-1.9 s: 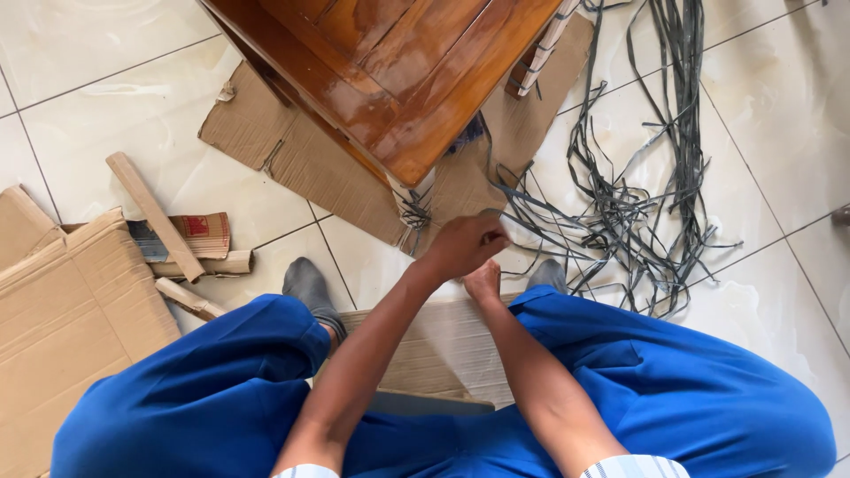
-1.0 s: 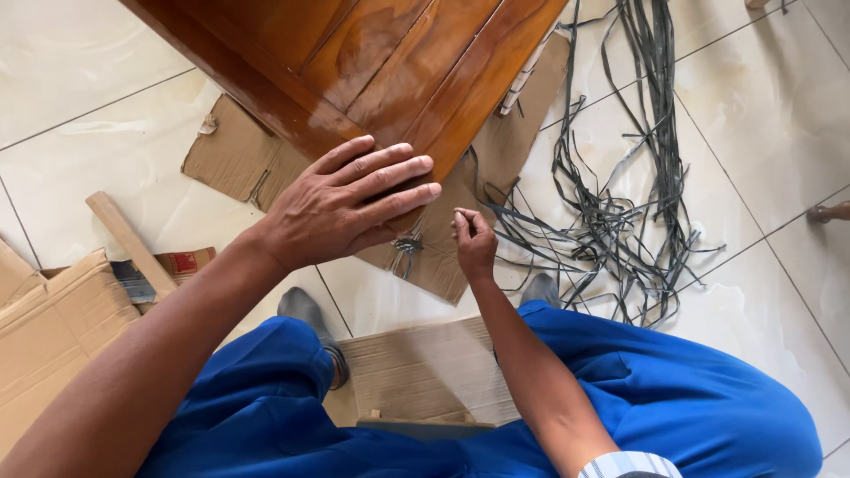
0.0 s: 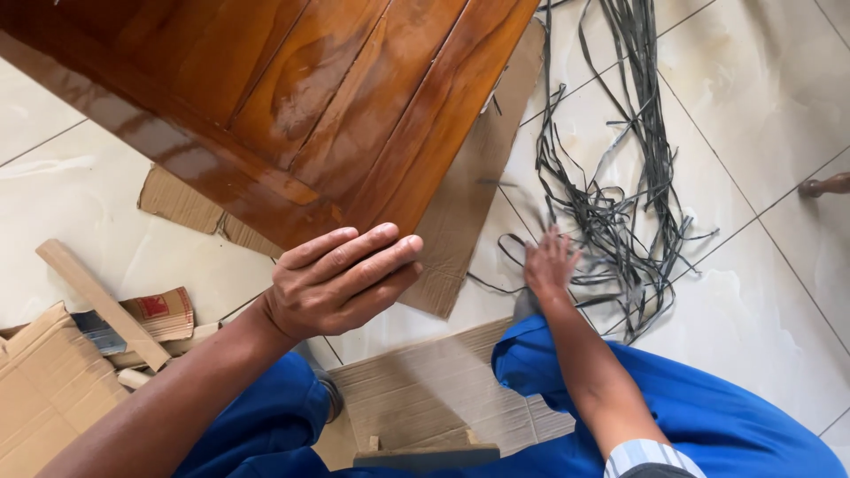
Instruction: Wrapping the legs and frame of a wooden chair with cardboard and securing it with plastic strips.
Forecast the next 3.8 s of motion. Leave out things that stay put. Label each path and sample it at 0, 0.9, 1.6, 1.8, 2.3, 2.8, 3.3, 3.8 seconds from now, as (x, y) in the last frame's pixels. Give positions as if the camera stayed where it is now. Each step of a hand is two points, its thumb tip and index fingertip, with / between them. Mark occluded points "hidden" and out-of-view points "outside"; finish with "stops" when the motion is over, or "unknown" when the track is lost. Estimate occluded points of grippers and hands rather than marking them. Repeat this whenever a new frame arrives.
varnished wooden chair: (312, 86) (242, 85) (279, 134) (308, 115) (290, 112) (221, 126) (247, 45) (258, 27)
flat cardboard base sheet: (445, 219) (445, 219) (445, 219) (445, 219) (319, 247) (302, 263) (339, 194) (336, 179)
left hand: (408, 267)/(415, 269) (402, 294)/(414, 291) (184, 91)/(46, 86) (163, 93)/(196, 91) (171, 114)/(189, 120) (138, 179)/(160, 179) (128, 77)/(193, 79) (161, 43)/(202, 50)
right hand: (529, 242)/(546, 232) (454, 190)/(461, 169) (394, 231)/(471, 166) (403, 231)/(476, 165) (417, 232)/(489, 171) (428, 245)/(489, 163) (491, 45)/outside outside

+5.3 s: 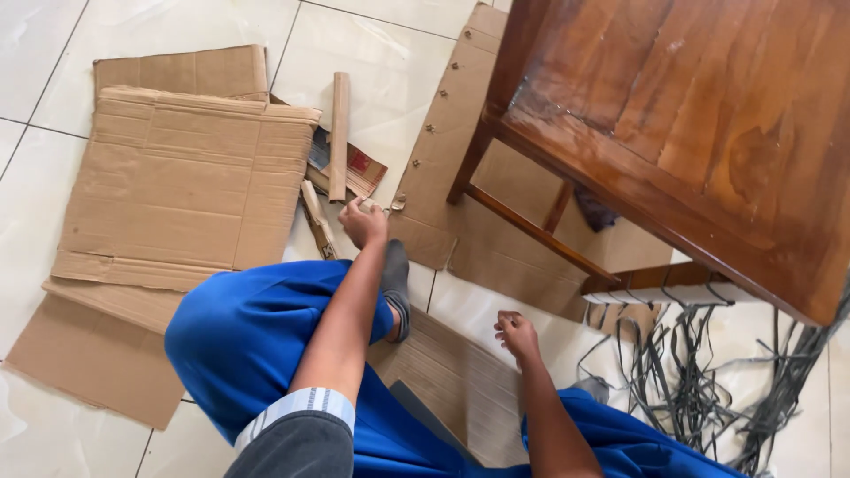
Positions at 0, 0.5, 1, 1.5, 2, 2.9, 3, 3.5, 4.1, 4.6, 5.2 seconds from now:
long folded cardboard strip: (339, 137) (342, 127) (441, 193) (513, 288) (592, 290) (535, 238) (538, 236) (542, 237) (542, 234) (538, 233) (535, 235)
left hand: (374, 207)/(362, 199) (360, 192)/(353, 186) (450, 258)/(426, 244) (501, 367)/(495, 346) (524, 318)/(520, 317) (485, 234)/(495, 231) (489, 233)/(494, 228) (490, 232)/(491, 221) (490, 233)/(494, 221) (495, 240)/(481, 237) (488, 237)/(479, 237)
right hand: (500, 318)/(499, 316) (506, 327)/(502, 327) (500, 315)/(495, 315) (503, 297)/(516, 286) (527, 296)/(534, 291) (551, 278)/(553, 266) (555, 275)/(558, 264) (557, 272)/(566, 257) (552, 268)/(555, 252) stops

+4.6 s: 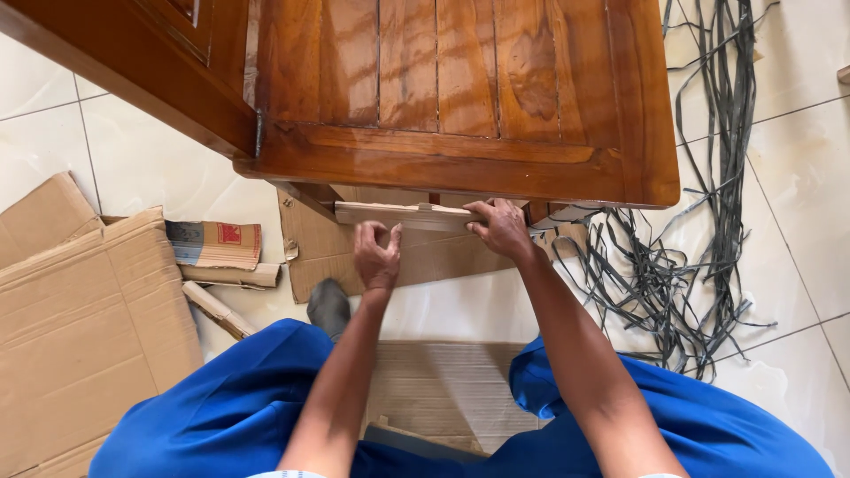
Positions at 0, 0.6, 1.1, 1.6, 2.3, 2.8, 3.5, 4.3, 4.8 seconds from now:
long folded cardboard strip: (418, 215) (418, 218) (419, 222) (424, 215) (434, 215) (448, 227) stops
dark plastic tie strip: hidden hidden hidden hidden hidden (557, 242) (513, 275) (491, 268) (492, 292)
left hand: (401, 227)/(387, 231) (395, 226)/(387, 230) (394, 228)/(390, 236) (389, 210)/(389, 211) (418, 223)/(404, 207) (436, 263)/(431, 238) (490, 283)/(488, 287) (489, 283)/(490, 276) (485, 239)/(498, 212)
right hand: (468, 229)/(465, 211) (467, 228)/(464, 208) (466, 230)/(463, 209) (472, 232)/(472, 197) (476, 237)/(479, 194) (531, 274)/(535, 270) (491, 296)/(491, 300) (499, 264)/(498, 258) (507, 261)/(509, 260)

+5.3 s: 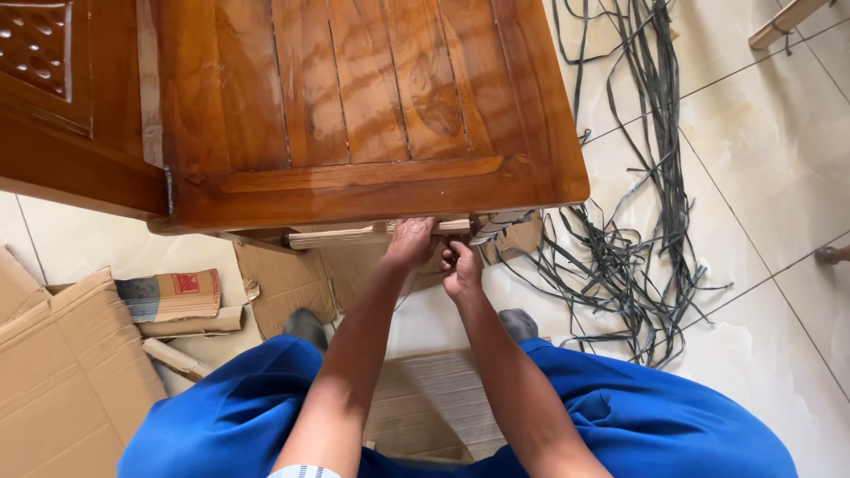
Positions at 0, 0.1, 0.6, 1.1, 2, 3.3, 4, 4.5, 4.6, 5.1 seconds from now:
dark plastic tie strip: (438, 259) (439, 254) (446, 243) (447, 224) (439, 226) (445, 241) (447, 236) (449, 231) (450, 230) (445, 236)
left hand: (437, 240)/(435, 227) (438, 239)/(436, 226) (455, 214)/(436, 210) (445, 220)/(436, 215) (445, 232)/(442, 223) (445, 225)/(445, 221) (446, 233)/(451, 225) stops
right hand: (451, 240)/(456, 239) (453, 232)/(453, 235) (452, 224)/(447, 240) (453, 232)/(446, 240) (442, 211)/(440, 234) (448, 255)/(445, 258) (434, 250)/(432, 242) (445, 238)/(447, 235) stops

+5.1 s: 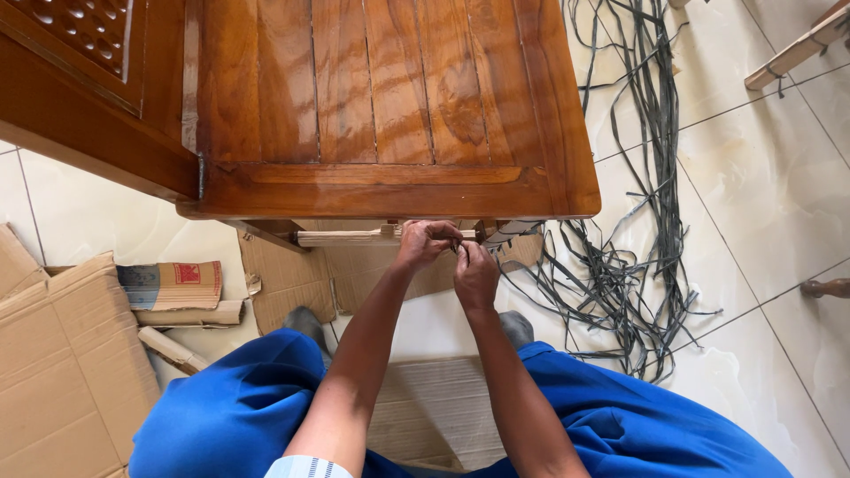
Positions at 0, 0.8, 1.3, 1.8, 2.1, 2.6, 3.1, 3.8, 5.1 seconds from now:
left hand: (457, 244)/(460, 239) (457, 240)/(455, 240) (442, 224)/(442, 225) (437, 219)/(428, 243) (439, 220)/(429, 245) (453, 231)/(455, 235) (452, 246)/(458, 236) (449, 245)/(452, 239) (444, 244)/(448, 239)

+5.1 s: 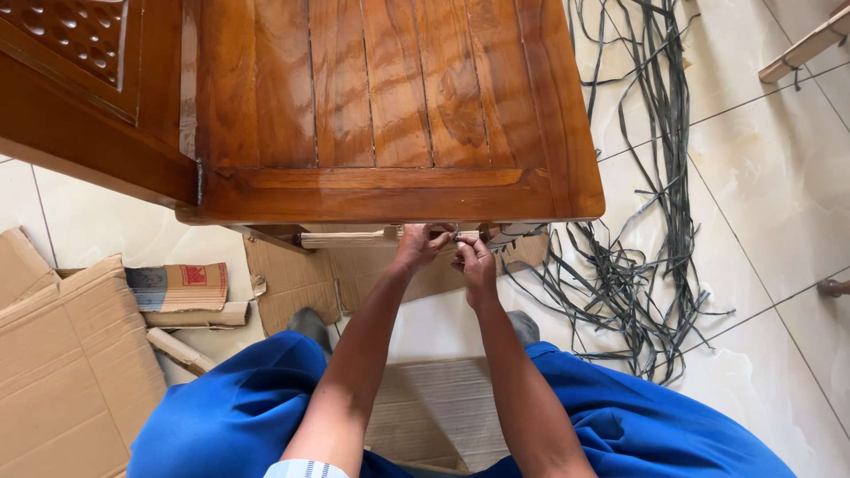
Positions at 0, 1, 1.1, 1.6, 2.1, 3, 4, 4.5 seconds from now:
dark plastic tie strip: hidden hidden hidden hidden hidden (529, 274) (581, 272) (439, 289)
left hand: (448, 240)/(452, 235) (453, 235)/(454, 236) (452, 233)/(453, 235) (449, 224)/(448, 226) (462, 228)/(452, 225) (483, 299)/(489, 270) (465, 334)/(465, 316) (435, 295)/(437, 298)
right hand: (458, 245)/(455, 239) (457, 244)/(458, 238) (457, 246)/(459, 243) (460, 260)/(460, 264) (463, 266)/(462, 273) (546, 288)/(546, 283) (568, 288)/(571, 276) (430, 316)/(429, 312)

